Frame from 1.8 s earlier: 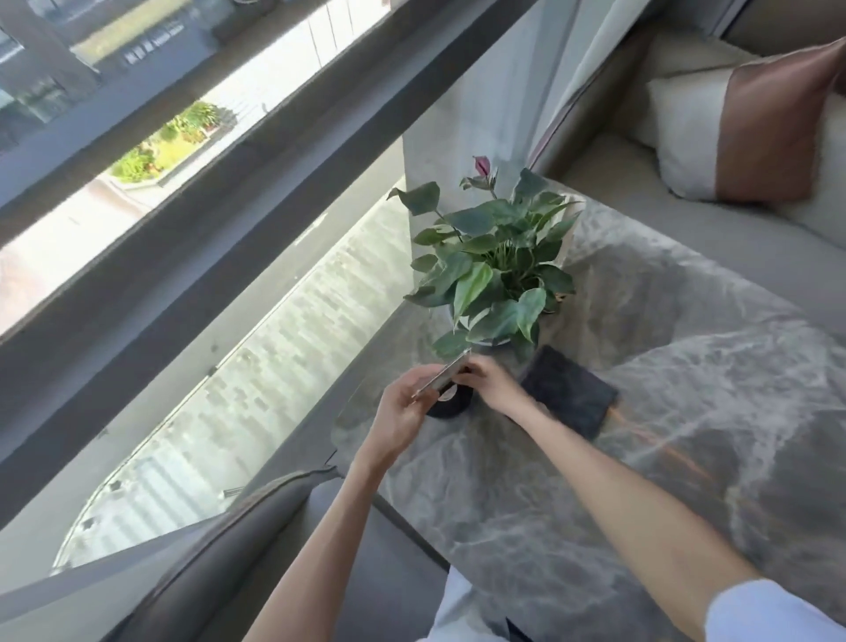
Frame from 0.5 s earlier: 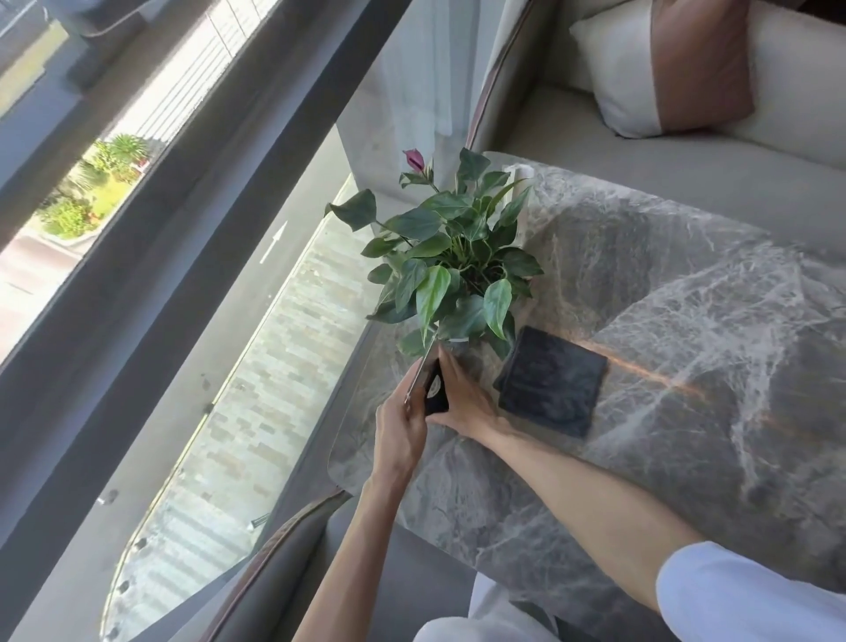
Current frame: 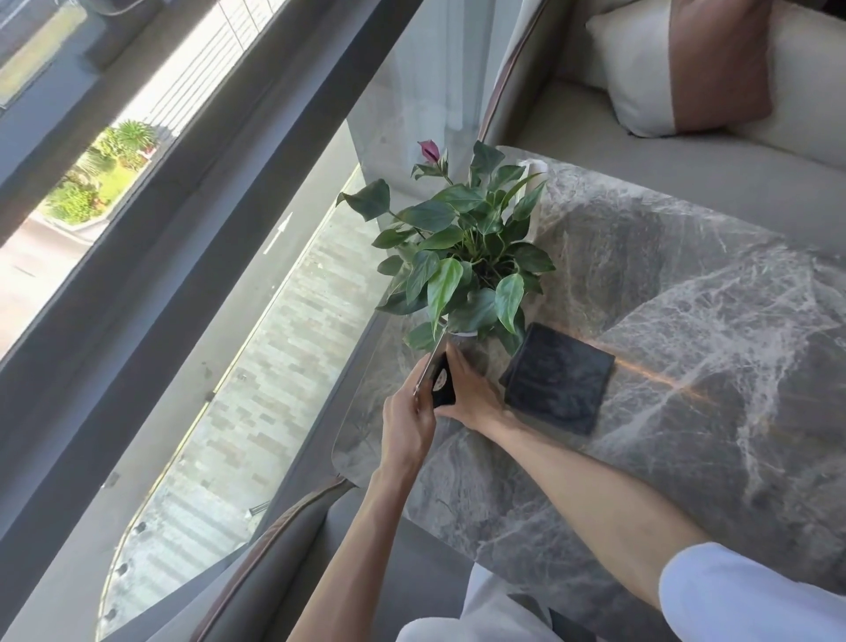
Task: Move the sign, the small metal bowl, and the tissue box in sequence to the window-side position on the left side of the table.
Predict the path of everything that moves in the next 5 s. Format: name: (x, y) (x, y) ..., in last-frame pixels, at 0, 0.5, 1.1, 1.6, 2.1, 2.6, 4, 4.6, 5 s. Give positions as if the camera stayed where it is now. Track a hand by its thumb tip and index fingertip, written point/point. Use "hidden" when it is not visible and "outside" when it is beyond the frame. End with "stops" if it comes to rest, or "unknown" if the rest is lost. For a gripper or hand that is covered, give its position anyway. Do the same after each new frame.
small gold metal bowl: hidden hidden hidden outside outside outside outside (489, 474) (438, 452)
left hand: (428, 372)/(441, 349) (425, 379)/(441, 362) (499, 459)/(489, 442) outside/(804, 540) outside outside outside (473, 504)/(465, 490) (419, 481)/(416, 466)
right hand: (426, 409)/(448, 338) (433, 415)/(448, 338) (547, 450)/(553, 455) outside outside outside outside (514, 473)/(504, 445) (463, 445)/(455, 423)

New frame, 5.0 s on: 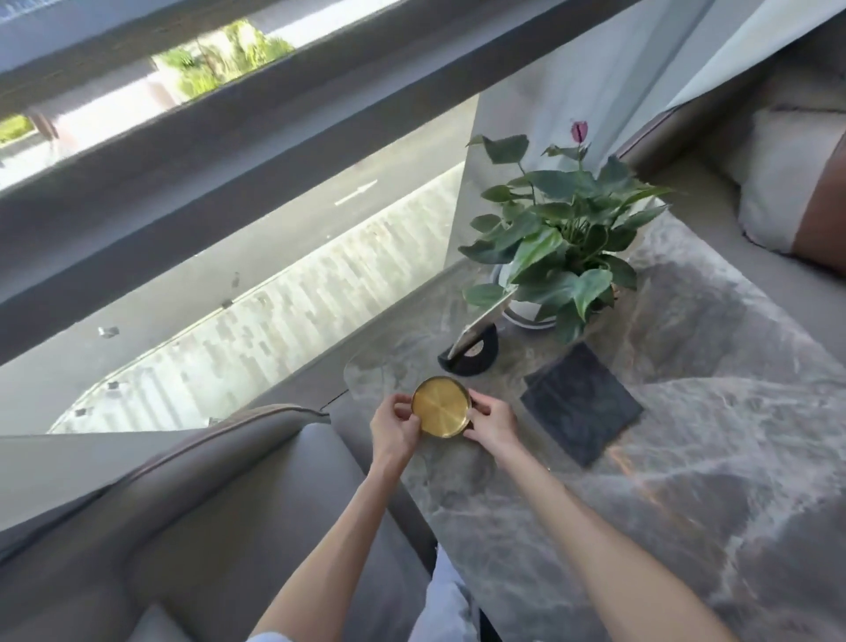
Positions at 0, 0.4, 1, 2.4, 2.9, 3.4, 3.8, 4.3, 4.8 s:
small gold metal bowl: (442, 406) (448, 409) (470, 412) (472, 412) (485, 416) stops
left hand: (414, 420)/(417, 406) (421, 428)/(419, 411) (443, 428)/(441, 414) (450, 429)/(438, 411) (583, 505)/(571, 493) outside outside outside outside
right hand: (466, 412)/(466, 392) (476, 409)/(466, 390) (499, 409)/(499, 397) (500, 417)/(507, 405) (635, 537)/(635, 516) outside outside outside outside

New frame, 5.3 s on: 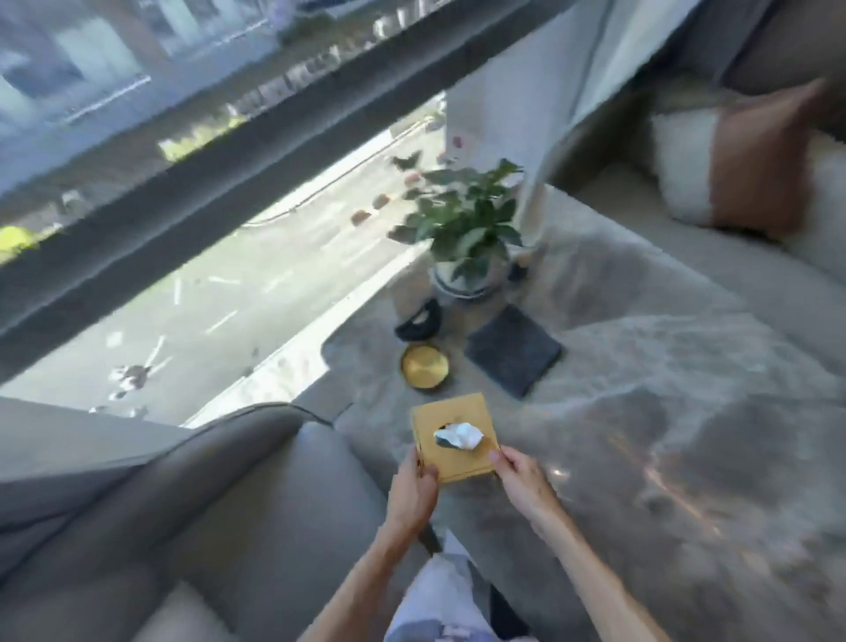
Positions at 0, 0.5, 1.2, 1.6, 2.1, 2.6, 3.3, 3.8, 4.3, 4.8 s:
yellow square tissue box: (456, 437) (341, 342) (367, 365) (369, 364) (370, 364) stops
left hand: (433, 469)/(439, 458) (330, 371)/(336, 358) (357, 389)/(360, 381) (348, 371)/(322, 358) (346, 355)/(344, 355) (347, 357)/(349, 356) (348, 356)/(351, 357) (348, 356)/(350, 354) (349, 356)/(351, 356) (352, 358)/(355, 361)
right hand: (490, 454)/(479, 452) (372, 331)/(373, 326) (394, 356)/(395, 351) (404, 353)/(419, 348) (391, 369)/(390, 381) (393, 365)/(396, 369) (409, 371)/(423, 371) (424, 385)/(453, 338) (426, 386)/(456, 338) (376, 384)/(398, 381)

